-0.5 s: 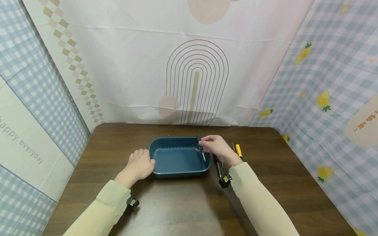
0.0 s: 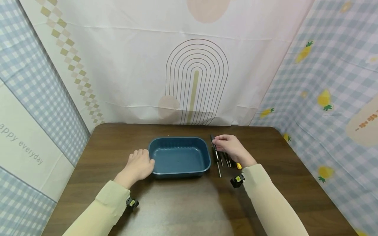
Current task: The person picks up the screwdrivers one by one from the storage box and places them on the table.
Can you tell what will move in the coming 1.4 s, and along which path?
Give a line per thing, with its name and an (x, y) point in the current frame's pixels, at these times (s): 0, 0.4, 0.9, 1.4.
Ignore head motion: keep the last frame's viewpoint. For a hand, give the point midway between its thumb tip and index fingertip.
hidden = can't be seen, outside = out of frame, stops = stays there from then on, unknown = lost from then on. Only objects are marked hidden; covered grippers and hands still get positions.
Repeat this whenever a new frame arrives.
small black-handled screwdriver: (214, 146) (226, 145) (244, 152) (245, 157)
right hand: (215, 140) (226, 139) (244, 147) (246, 154)

